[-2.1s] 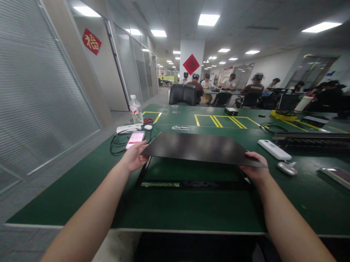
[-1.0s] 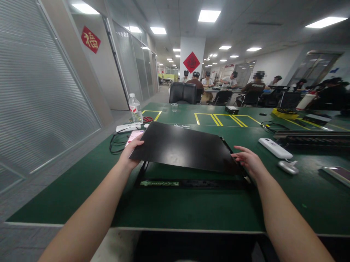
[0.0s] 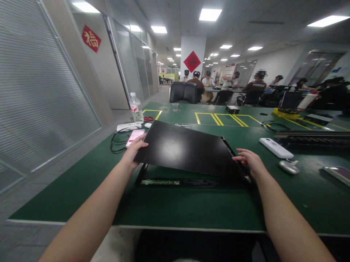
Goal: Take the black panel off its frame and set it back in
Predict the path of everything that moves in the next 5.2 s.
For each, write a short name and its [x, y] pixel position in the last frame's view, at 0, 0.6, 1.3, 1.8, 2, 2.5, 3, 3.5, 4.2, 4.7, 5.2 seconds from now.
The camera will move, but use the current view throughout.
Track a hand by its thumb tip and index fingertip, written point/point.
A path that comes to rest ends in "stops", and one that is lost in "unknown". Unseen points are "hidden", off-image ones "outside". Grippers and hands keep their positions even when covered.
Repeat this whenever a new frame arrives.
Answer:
black flat panel: [188, 148] [189, 149] [191, 151] [191, 152] [192, 153] [192, 153] [192, 154] stops
left hand: [148, 145]/[151, 133] [151, 147]/[151, 136] [154, 149]/[153, 140] [154, 151]/[154, 142] [153, 148]/[155, 143] [153, 149]/[155, 146] [154, 150]/[155, 147] [154, 150]/[155, 147] [157, 152]/[155, 149] [156, 152]/[154, 149] [155, 156]/[154, 154]
right hand: [238, 154]/[235, 151] [239, 153]/[239, 152] [240, 153]/[239, 153] [239, 153]/[238, 155] [239, 154]/[237, 155] stops

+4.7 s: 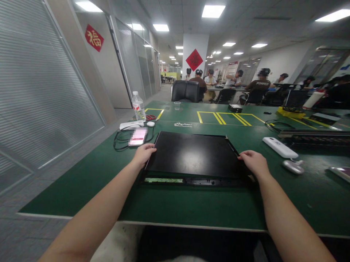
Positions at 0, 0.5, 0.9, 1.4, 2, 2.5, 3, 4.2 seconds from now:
left hand: [158, 150]/[156, 147] [157, 154]/[156, 152] [156, 155]/[156, 156] [154, 152]/[155, 147] [151, 155]/[148, 158] [150, 155]/[150, 159] [150, 150]/[148, 151] [157, 144]/[156, 145]

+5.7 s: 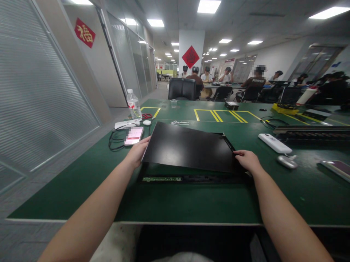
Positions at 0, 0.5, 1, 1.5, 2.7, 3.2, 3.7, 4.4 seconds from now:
black flat panel: [190, 147] [189, 145] [190, 141] [203, 142] [263, 138] [262, 139] [258, 138] [241, 131]
left hand: [157, 141]/[158, 135] [153, 140]/[157, 133] [147, 137]/[151, 128] [155, 139]/[157, 139] unknown
right hand: [237, 157]/[232, 153] [235, 155]/[233, 152] [237, 147]/[237, 146] [252, 143]/[246, 141] [264, 147]/[288, 145] [263, 146]/[284, 146] [255, 146]/[273, 145] [256, 144]/[265, 141]

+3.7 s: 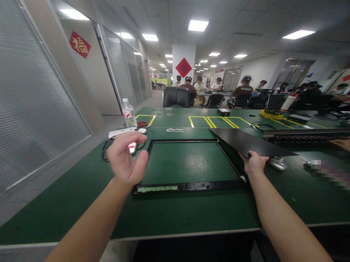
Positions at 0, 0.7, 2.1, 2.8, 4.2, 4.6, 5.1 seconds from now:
black flat panel: [249, 143] [233, 137] [181, 148] [179, 150] [185, 154] [187, 155] [188, 157]
left hand: [145, 146]/[139, 135] [149, 148]/[147, 145] [140, 147]/[143, 141] [137, 147]/[139, 138] [147, 151]/[147, 143] [150, 153]/[150, 146] [152, 155]/[153, 148]
right hand: [247, 150]/[263, 148] [248, 149]/[256, 145] [231, 155]/[227, 151] [231, 154]/[227, 149] [233, 151]/[231, 153] [234, 152]/[233, 153] [234, 153]/[233, 154]

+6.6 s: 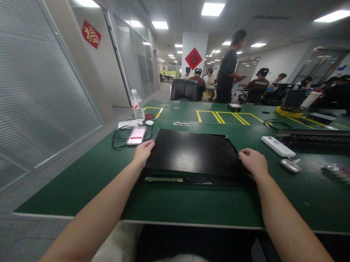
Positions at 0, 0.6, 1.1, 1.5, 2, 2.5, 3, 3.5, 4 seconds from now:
left hand: [157, 143]/[156, 142] [157, 145]/[157, 143] [158, 145]/[156, 142] [157, 146]/[155, 142] [160, 149]/[156, 147] [158, 152]/[157, 150] [156, 152]/[157, 152] [156, 152]/[157, 152] [153, 152]/[153, 146]

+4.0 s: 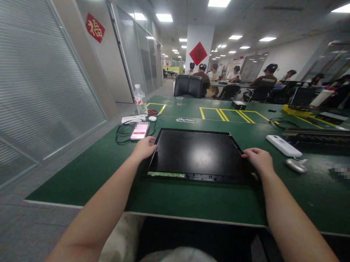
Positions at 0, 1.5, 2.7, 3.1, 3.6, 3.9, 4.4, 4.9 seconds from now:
left hand: [156, 148]/[156, 141] [153, 149]/[154, 146] [154, 149]/[151, 148] [154, 149]/[152, 154] [155, 143]/[151, 148] [161, 141]/[154, 140] [162, 143]/[155, 140] unknown

